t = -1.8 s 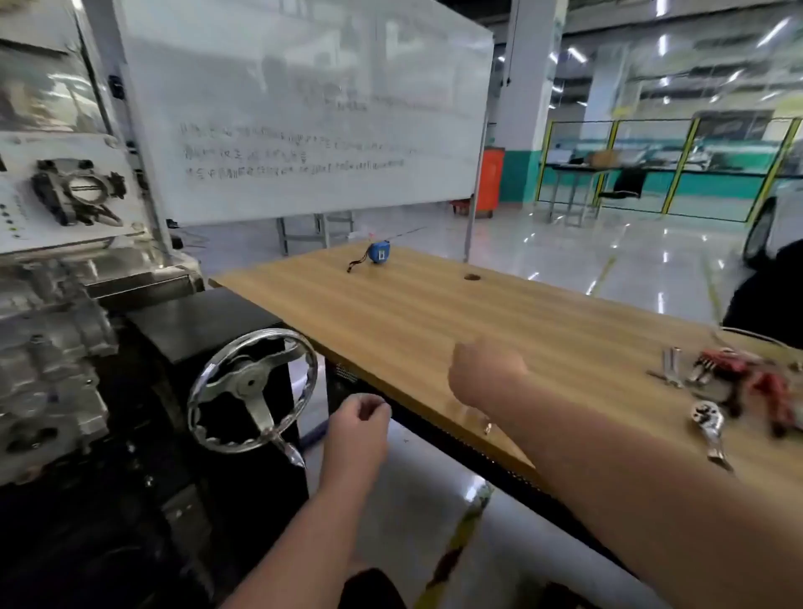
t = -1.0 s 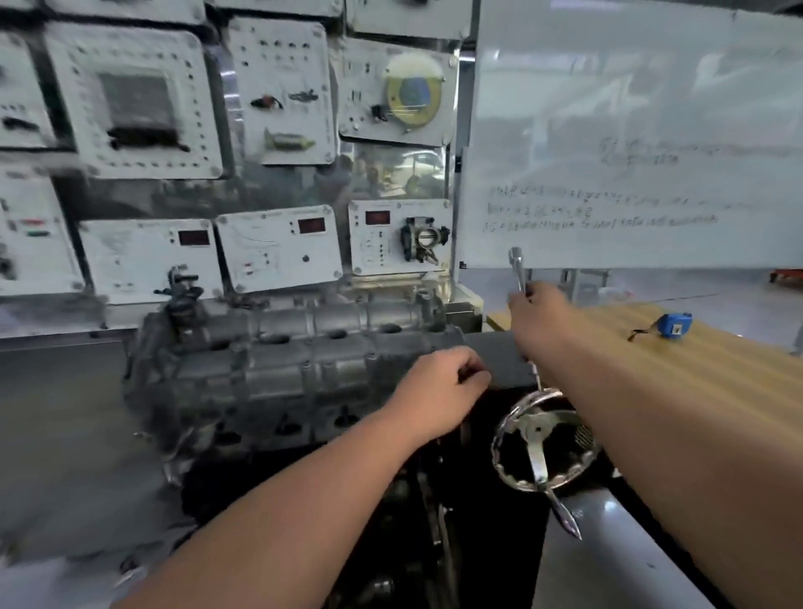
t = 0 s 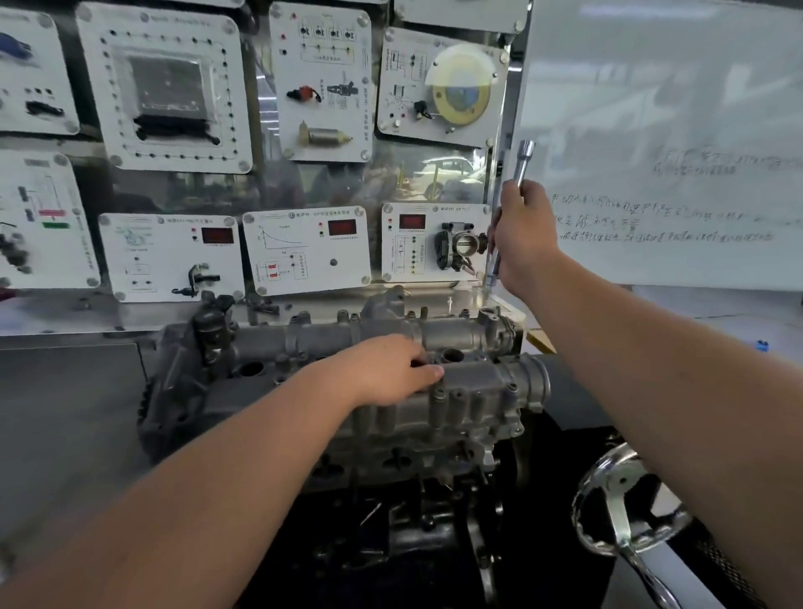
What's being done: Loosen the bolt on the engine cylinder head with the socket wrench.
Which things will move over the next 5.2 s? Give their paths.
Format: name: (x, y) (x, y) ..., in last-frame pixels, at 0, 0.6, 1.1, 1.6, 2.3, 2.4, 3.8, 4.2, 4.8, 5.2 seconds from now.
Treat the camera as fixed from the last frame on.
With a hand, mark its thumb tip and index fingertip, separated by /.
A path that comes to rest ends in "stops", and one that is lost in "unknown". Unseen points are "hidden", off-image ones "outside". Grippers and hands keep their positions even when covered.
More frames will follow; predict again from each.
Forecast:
long metal socket wrench: (504, 225) (485, 240) (480, 247) (473, 246) (464, 253) (464, 252) (471, 250) stops
left hand: (444, 368)/(419, 385) (455, 366)/(423, 378) (454, 366)/(428, 373) (451, 336)/(432, 326) (469, 294)/(469, 297) (466, 293)/(463, 299) (468, 281)/(469, 286) (467, 282)/(473, 283) stops
right hand: (512, 187)/(499, 192) (485, 205)/(469, 218) (484, 209)/(467, 220) (474, 211)/(456, 227) (463, 225)/(450, 246) (457, 214)/(446, 232) (473, 214)/(466, 218) (471, 216)/(470, 219) (474, 218)/(474, 218) (469, 218)/(471, 226)

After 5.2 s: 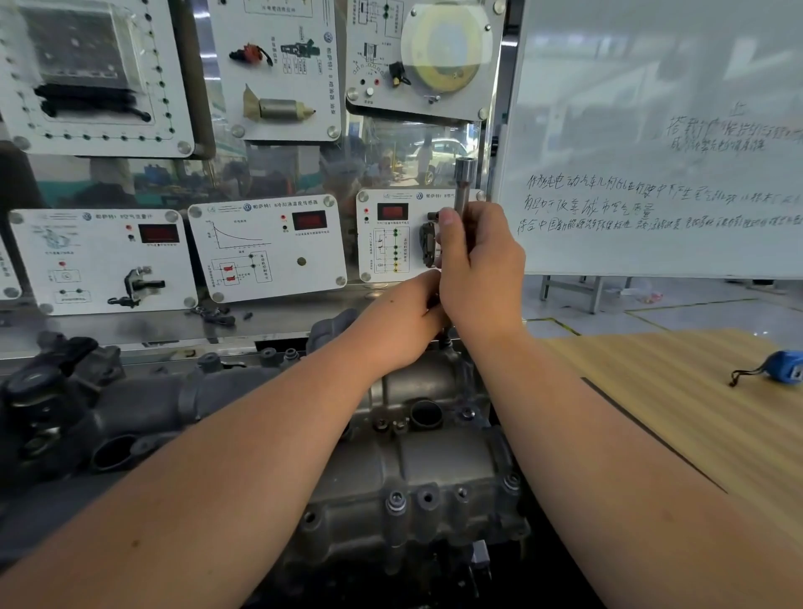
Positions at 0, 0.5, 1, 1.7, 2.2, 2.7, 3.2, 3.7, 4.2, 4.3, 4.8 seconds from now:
left hand: (448, 299)/(456, 295) (450, 300)/(458, 295) (450, 300)/(460, 302) (447, 302)/(459, 309) (447, 303)/(460, 301) (447, 305)/(459, 303) (445, 301)/(455, 309) (450, 300)/(461, 306) (446, 302)/(457, 311) stops

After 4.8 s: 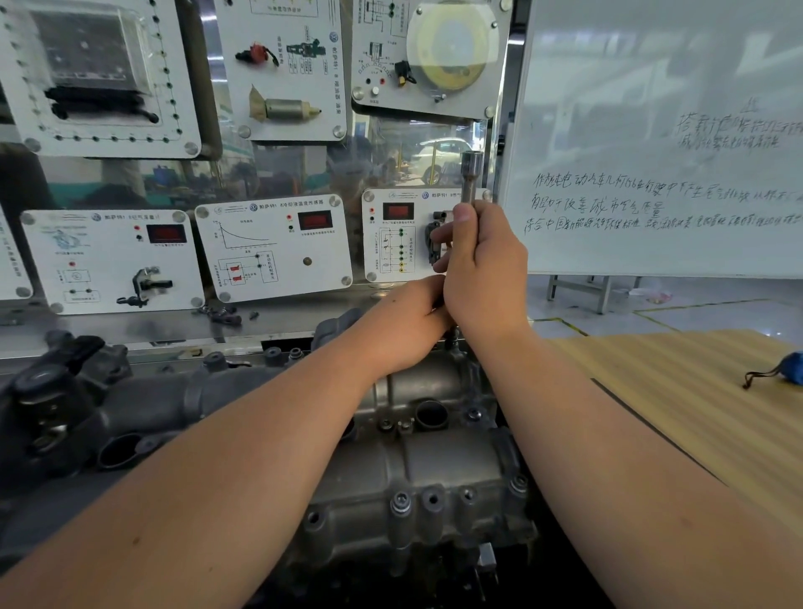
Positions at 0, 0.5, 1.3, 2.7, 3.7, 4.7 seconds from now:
right hand: (465, 204)/(450, 217) (460, 204)/(445, 220) (461, 204)/(449, 215) (461, 204)/(465, 210) (458, 205)/(454, 214) (458, 202)/(458, 218)

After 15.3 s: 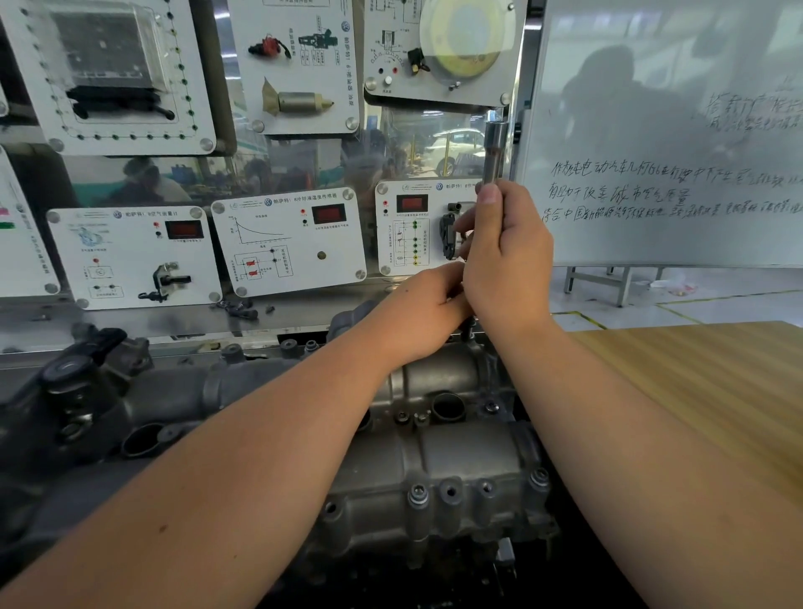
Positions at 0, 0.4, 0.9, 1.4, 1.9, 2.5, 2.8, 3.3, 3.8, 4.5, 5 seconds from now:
left hand: (470, 291)/(473, 300) (473, 292)/(480, 297) (475, 289)/(480, 303) (472, 291)/(480, 301) (474, 289)/(482, 300) (474, 291)/(485, 299) (473, 294)/(486, 301) (475, 288)/(484, 301) (475, 292)/(485, 301) (473, 293)/(485, 293) (475, 290)/(488, 288)
right hand: (489, 186)/(471, 196) (488, 185)/(480, 190) (493, 184)/(476, 202) (493, 184)/(473, 200) (491, 186)/(471, 201) (487, 186)/(472, 190) (491, 186)/(474, 198) (491, 186)/(472, 193) (489, 187)/(470, 202) (476, 186)/(481, 183) (478, 185)/(484, 182)

